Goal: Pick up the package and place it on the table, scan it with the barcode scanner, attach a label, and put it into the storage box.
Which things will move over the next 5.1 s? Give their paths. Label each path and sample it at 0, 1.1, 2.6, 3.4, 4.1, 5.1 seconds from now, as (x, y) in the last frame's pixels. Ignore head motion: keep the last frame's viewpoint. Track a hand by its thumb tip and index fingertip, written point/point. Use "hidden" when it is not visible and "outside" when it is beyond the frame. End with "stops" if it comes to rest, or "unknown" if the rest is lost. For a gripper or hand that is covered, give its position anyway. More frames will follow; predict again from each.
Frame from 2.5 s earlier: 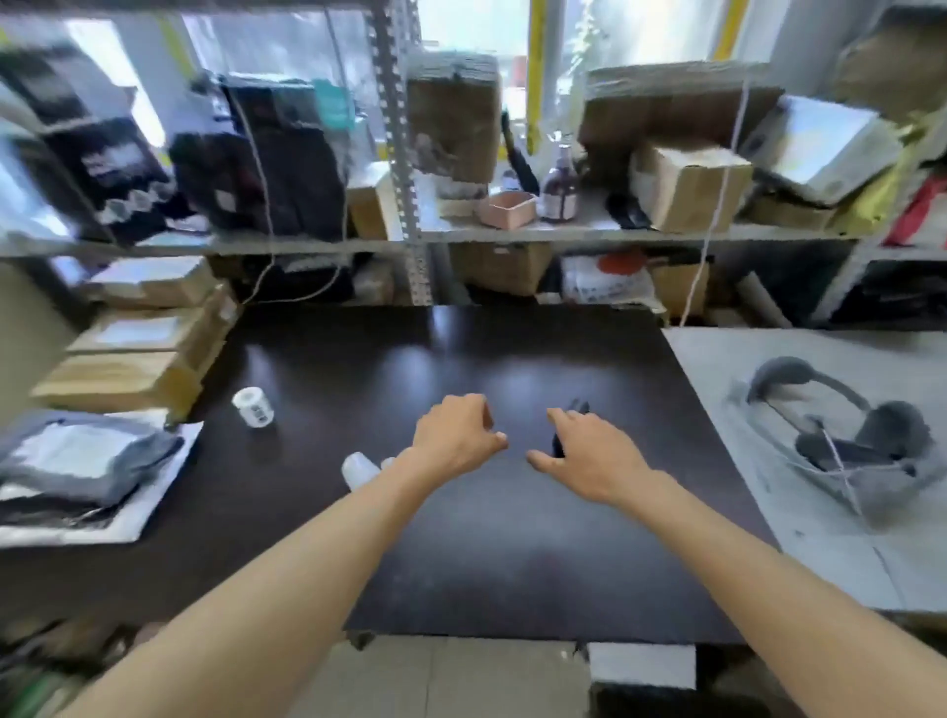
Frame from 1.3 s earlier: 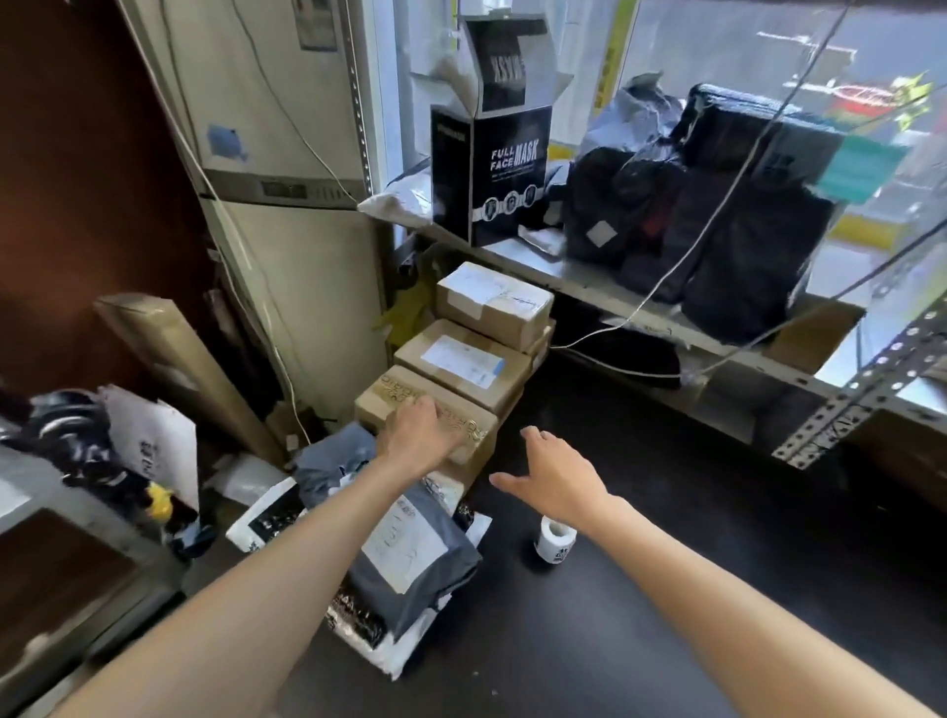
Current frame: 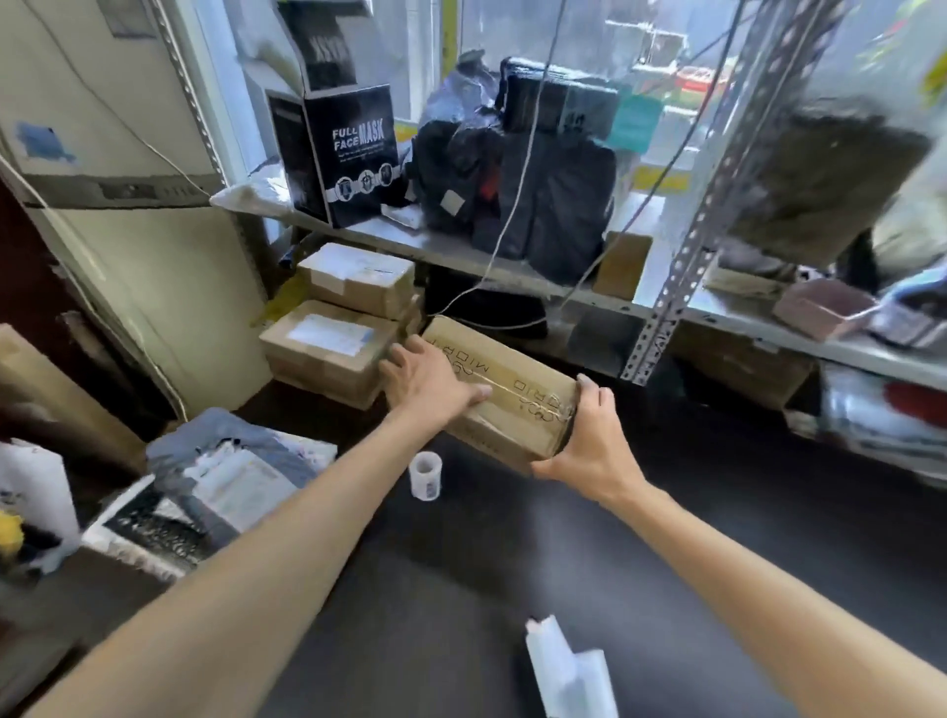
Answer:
cardboard box with yellow tape: (496, 394) (785, 606) outside (788, 704) (789, 706) (778, 690)
black barcode scanner: outside outside outside outside outside (910, 696)
left hand: (492, 385)/(411, 344) (783, 580)/(706, 527) outside/(740, 682) outside/(719, 646) outside/(722, 648) outside/(600, 607)
right hand: (523, 469)/(574, 375) outside/(878, 571) outside outside outside (864, 699)/(905, 702)

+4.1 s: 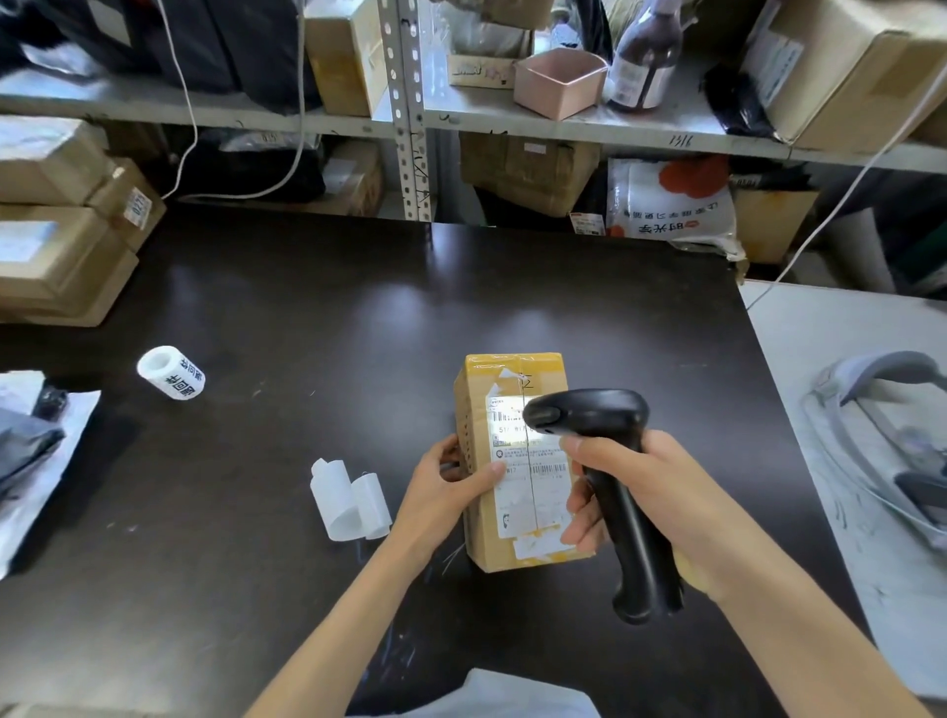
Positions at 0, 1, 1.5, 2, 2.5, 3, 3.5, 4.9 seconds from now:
black barcode scanner: (614, 478) (615, 420) (607, 423) (606, 421) (608, 421) stops
white label roll: (172, 373) (172, 373) (172, 373) (218, 374) (438, 339) (504, 364) (487, 364) (431, 391)
left hand: (501, 465)/(470, 435) (402, 516)/(374, 440) (227, 387)/(169, 354) (225, 379)/(198, 351) (443, 344)/(423, 327) (501, 353)/(501, 352) (499, 366)/(495, 345) (442, 409)/(433, 383)
right hand: (560, 449)/(563, 472) (590, 434)/(623, 426) (585, 442)/(616, 426) (586, 441)/(614, 424) (585, 448)/(628, 420) (502, 370)/(513, 334) (518, 356)/(528, 355) (547, 356)/(543, 359)

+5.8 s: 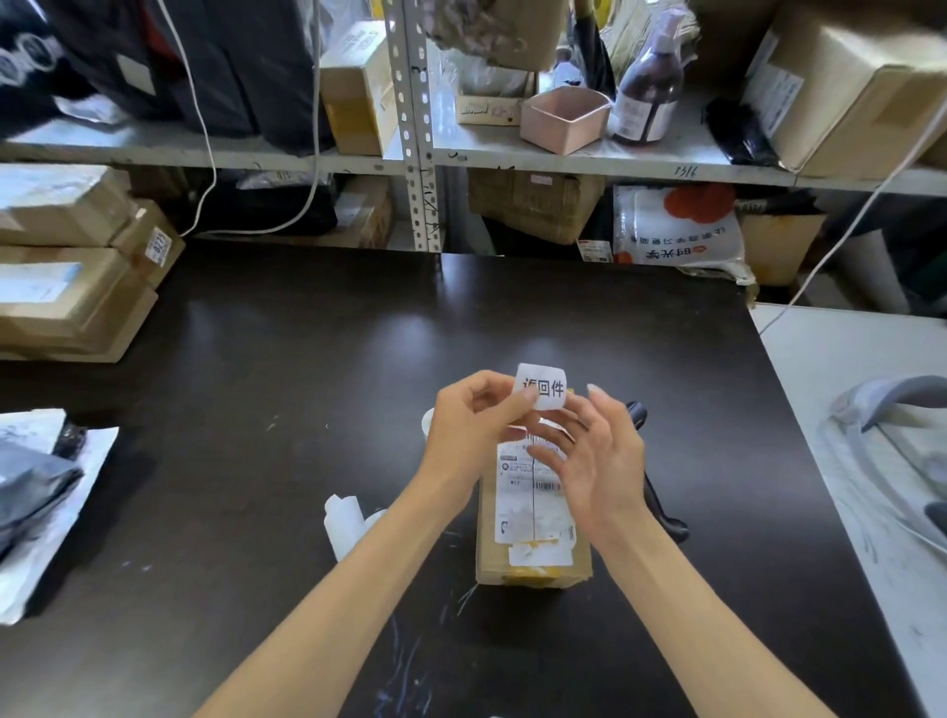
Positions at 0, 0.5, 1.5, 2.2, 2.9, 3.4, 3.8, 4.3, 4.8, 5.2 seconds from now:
cardboard box with yellow tape: (533, 491) (533, 491) (644, 551) outside outside outside outside outside hidden hidden
white sticker label with black characters: (540, 386) (544, 466) (629, 578) outside outside outside hidden hidden hidden hidden
left hand: (532, 389)/(533, 390) (524, 453)/(514, 472) (614, 552)/(605, 506) outside outside outside outside outside (339, 635)/(324, 581) outside
right hand: (574, 388)/(536, 390) (557, 462)/(557, 468) (641, 578)/(687, 573) outside outside outside outside outside (421, 629)/(468, 542) outside

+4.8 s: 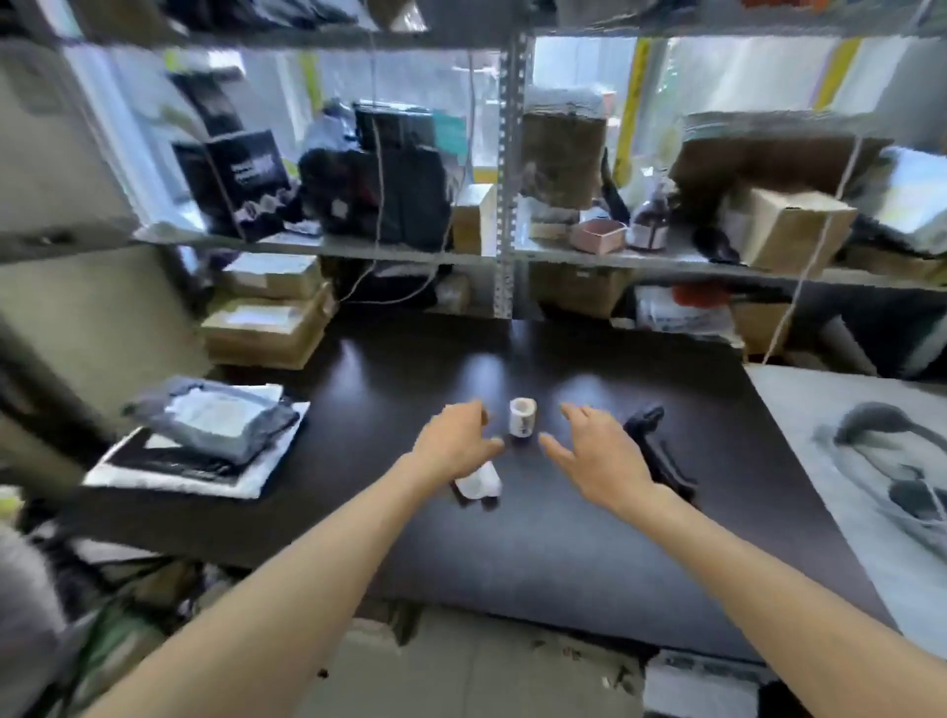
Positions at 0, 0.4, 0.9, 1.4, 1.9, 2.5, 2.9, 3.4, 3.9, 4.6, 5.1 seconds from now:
brown cardboard box with torn labels: (274, 274) (274, 274) (274, 274) (274, 274) (278, 276) (369, 283) (519, 351) (594, 450) (588, 492) (593, 483) (592, 477)
black barcode scanner: (657, 452) (657, 452) (657, 452) (657, 452) (657, 452) (657, 452) (657, 452) (657, 452) (657, 452) (658, 416) (649, 476)
left hand: (498, 440)/(484, 426) (260, 430)/(247, 428) (247, 350)/(235, 346) (245, 272)/(232, 276) (258, 267)/(230, 276) (343, 268)/(325, 260) (489, 331)/(479, 338) (551, 430)/(537, 443) (572, 491)/(557, 495) (584, 490)/(564, 487) (593, 485)/(571, 481)
right hand: (542, 431)/(561, 407) (291, 394)/(316, 369) (272, 338)/(293, 325) (285, 280)/(306, 276) (289, 267)/(317, 252) (373, 295)/(392, 280) (532, 367)/(554, 350) (633, 450)/(639, 425) (647, 450)/(650, 448) (644, 422)/(655, 422) (625, 462)/(624, 465)

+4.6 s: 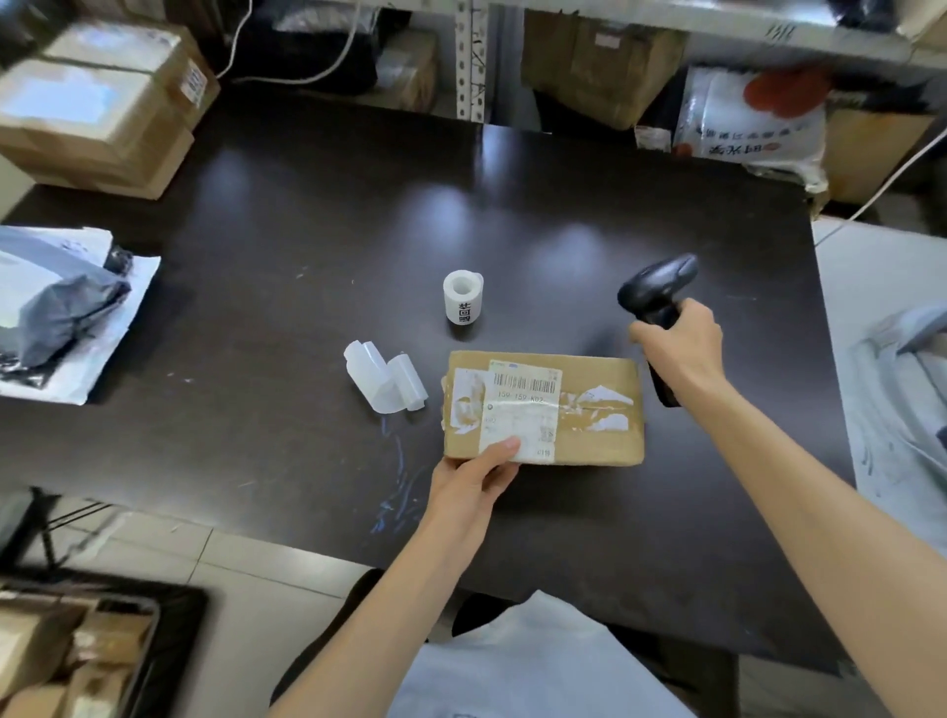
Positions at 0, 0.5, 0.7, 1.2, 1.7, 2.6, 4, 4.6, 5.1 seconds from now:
brown cardboard box with torn labels: (543, 409) (545, 395) (547, 393) (546, 392) (546, 380) (548, 394) stops
black barcode scanner: (660, 314) (616, 443) (620, 442) (629, 455) (663, 404) (638, 310) (652, 316) stops
white label roll: (463, 298) (463, 298) (463, 298) (463, 298) (463, 298) (486, 290) (520, 320) (517, 315) (482, 269)
white sticker label with black characters: hidden hidden hidden hidden hidden hidden hidden (568, 301) (583, 266)
left hand: (515, 445)/(497, 419) (532, 434)/(510, 407) (534, 430)/(508, 404) (533, 431)/(507, 406) (533, 397)/(464, 394) (491, 278)/(479, 268) (562, 352)/(536, 274) (548, 352)/(532, 271) (487, 277)/(476, 248)
right hand: (635, 330)/(653, 327) (577, 430)/(576, 434) (576, 427)/(576, 432) (578, 434)/(579, 441) (626, 395)/(625, 391) (609, 338)/(645, 318) (531, 330)/(547, 297) (573, 280)/(557, 297) (607, 254)/(591, 284)

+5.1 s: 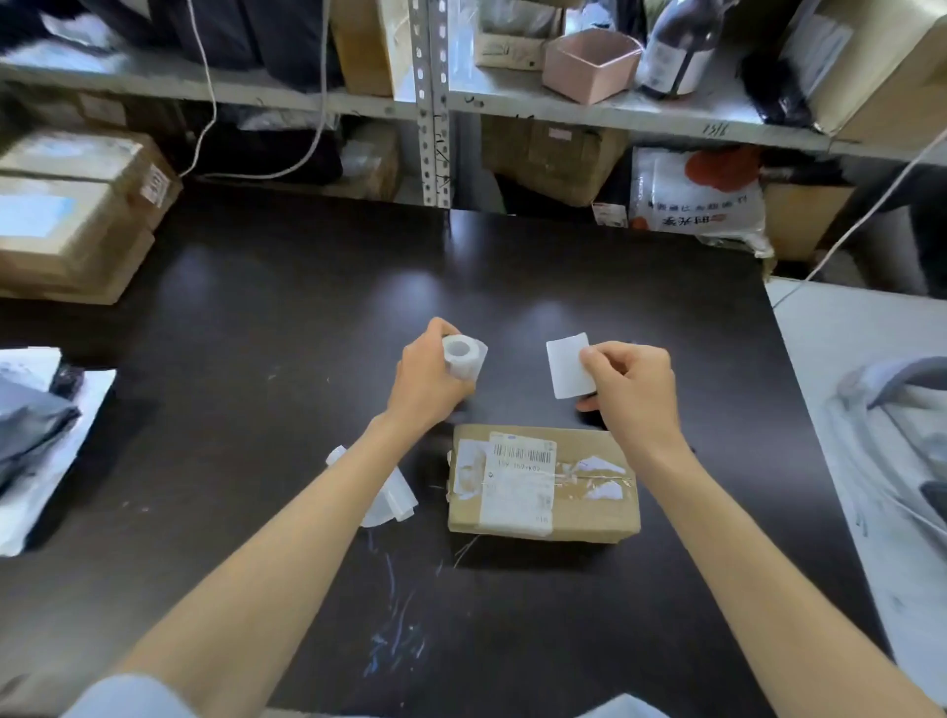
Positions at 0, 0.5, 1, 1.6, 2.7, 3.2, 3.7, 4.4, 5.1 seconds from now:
brown cardboard box with torn labels: (543, 483) (543, 483) (543, 483) (543, 483) outside outside outside outside outside
white sticker label with black characters: (570, 366) (532, 355) (548, 402) (531, 491) outside outside outside outside outside
left hand: (471, 374)/(458, 346) (533, 331)/(523, 359) (524, 372)/(534, 382) (527, 468)/(497, 449) outside outside outside outside outside
right hand: (592, 354)/(579, 383) (547, 343)/(549, 363) (581, 389)/(591, 371) (546, 477)/(559, 456) outside outside outside outside outside

